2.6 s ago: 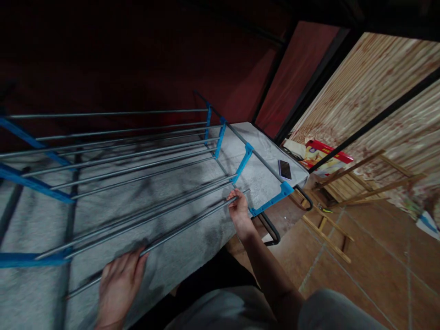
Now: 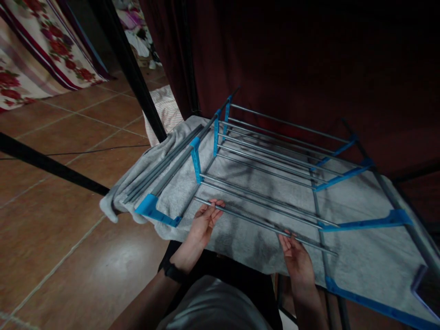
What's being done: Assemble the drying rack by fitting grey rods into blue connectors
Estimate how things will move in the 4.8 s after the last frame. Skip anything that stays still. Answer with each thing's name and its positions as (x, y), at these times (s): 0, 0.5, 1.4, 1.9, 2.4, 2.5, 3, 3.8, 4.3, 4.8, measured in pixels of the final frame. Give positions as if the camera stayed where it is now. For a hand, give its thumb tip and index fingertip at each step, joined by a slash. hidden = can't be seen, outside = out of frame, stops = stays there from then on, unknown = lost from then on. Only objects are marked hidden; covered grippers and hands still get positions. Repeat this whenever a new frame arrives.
grey metal rod: (251, 221) (256, 219) (252, 186) (305, 221) (274, 223) (268, 224) (256, 221) (247, 221) (249, 222) (250, 223)
left hand: (217, 204)/(216, 203) (231, 205)/(230, 203) (280, 208)/(278, 191) (312, 232)/(321, 218) (281, 230)/(290, 223) (272, 228)/(283, 222) (254, 223)/(259, 220) (221, 216)/(225, 213) (218, 214)/(220, 213) (214, 213)/(223, 208)
right hand: (290, 237)/(294, 233) (296, 238)/(300, 238) (288, 240)/(285, 236) (293, 245)/(293, 242) (321, 244)/(323, 239) (325, 243)/(328, 240) (316, 235)/(316, 240) (307, 241)/(307, 240) (311, 246)/(309, 242) (315, 242)/(316, 241)

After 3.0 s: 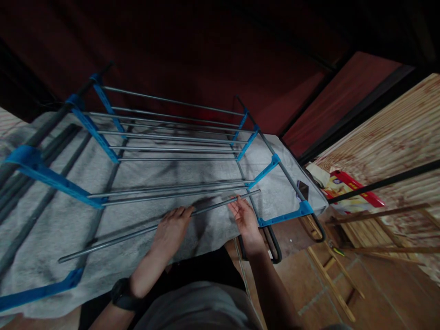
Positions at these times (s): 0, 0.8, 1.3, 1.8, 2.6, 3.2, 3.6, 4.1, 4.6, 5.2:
left hand: (188, 218)/(194, 211) (149, 232)/(156, 224) (145, 231)/(150, 228) (140, 234)/(151, 222) (142, 232)/(153, 224) (136, 231)/(146, 219) (133, 234)/(143, 221) (137, 232)/(144, 222) (141, 233)/(151, 220) (140, 232)/(146, 224)
right hand: (238, 198)/(240, 202) (239, 206)/(240, 204) (245, 207)/(244, 205) (245, 202)/(246, 201) (244, 204)/(248, 206) (243, 203)/(247, 205) (243, 203)/(245, 203) (241, 201)/(244, 203) (240, 201)/(244, 203) (243, 195)/(245, 196)

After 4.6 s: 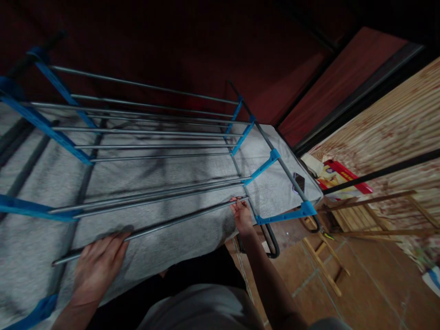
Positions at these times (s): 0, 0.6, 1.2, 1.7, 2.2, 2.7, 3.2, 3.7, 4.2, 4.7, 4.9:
left hand: (125, 246)/(136, 230) (124, 246)/(130, 235) (126, 245)/(133, 232) (105, 246)/(105, 233) (78, 245)/(84, 246) (99, 239)/(99, 241) (120, 234)/(115, 232) (122, 234)/(118, 240) (141, 241)/(140, 238) (133, 254)/(140, 248) (138, 251)/(146, 251)
right hand: (236, 200)/(240, 202) (239, 195)/(242, 195) (243, 192)/(246, 197) (243, 200)/(244, 202) (241, 200)/(242, 201) (240, 202)/(241, 201) (238, 203)/(240, 202) (237, 201)/(239, 205) (233, 204)/(236, 205) stops

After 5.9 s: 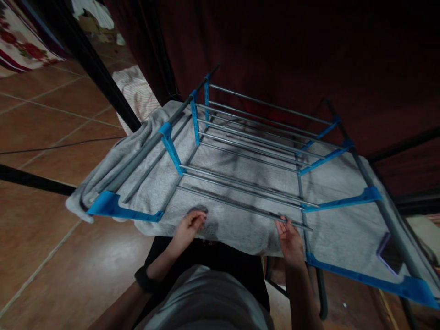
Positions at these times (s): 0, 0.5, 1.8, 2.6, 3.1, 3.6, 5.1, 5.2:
grey metal rod: (241, 207) (239, 210) (242, 205) (243, 206) (245, 208) (240, 202) (286, 191) (296, 195)
left hand: (205, 218)/(206, 218) (193, 196)/(190, 194) unknown
right hand: (289, 220)/(288, 222) (288, 221)/(287, 222) (299, 220)/(302, 219) (296, 219)/(299, 219) (292, 220)/(294, 220) (297, 219)/(295, 222) (287, 219)/(285, 217) (296, 219)/(293, 217)

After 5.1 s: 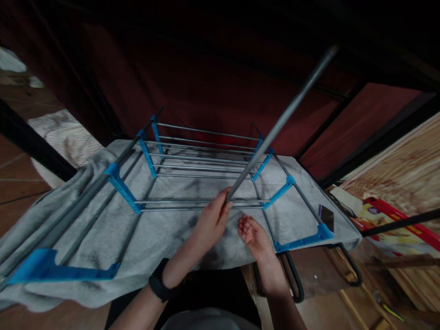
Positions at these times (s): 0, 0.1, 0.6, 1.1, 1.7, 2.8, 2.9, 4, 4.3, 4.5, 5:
grey metal rod: (230, 195) (236, 196) (222, 213) (208, 218) (208, 222) (202, 229) (204, 229) (204, 229) (204, 230) (206, 229) (207, 227)
left hand: (232, 205)/(235, 191) (236, 206)/(242, 191) (213, 221)/(226, 206) (203, 227)/(212, 215) (198, 228)/(202, 220) (176, 236)/(179, 231) (176, 236)/(178, 230) (168, 239)/(176, 228) (168, 238)/(176, 229) (169, 238)/(177, 229) (171, 234)/(173, 230)
right hand: (245, 219)/(244, 218) (250, 217)/(249, 216) (257, 214)/(256, 211) (255, 211)/(257, 208) (259, 206)/(259, 209) (255, 220)/(256, 221) (256, 220)/(256, 221) unknown

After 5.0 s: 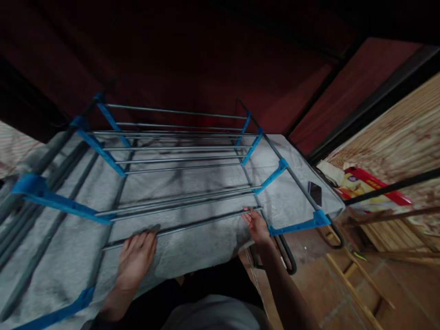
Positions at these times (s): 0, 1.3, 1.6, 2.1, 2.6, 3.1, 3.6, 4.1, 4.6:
grey metal rod: (196, 225) (199, 224) (198, 225) (197, 228) (198, 228) (199, 228) (200, 231) (203, 233) (201, 234)
left hand: (154, 240)/(157, 234) (158, 244)/(160, 233) (158, 244)/(159, 236) (156, 244)/(160, 237) (157, 246)/(160, 239) (155, 247)/(160, 241) (153, 249)/(164, 238) (164, 249)/(167, 237) (161, 252)/(168, 248)

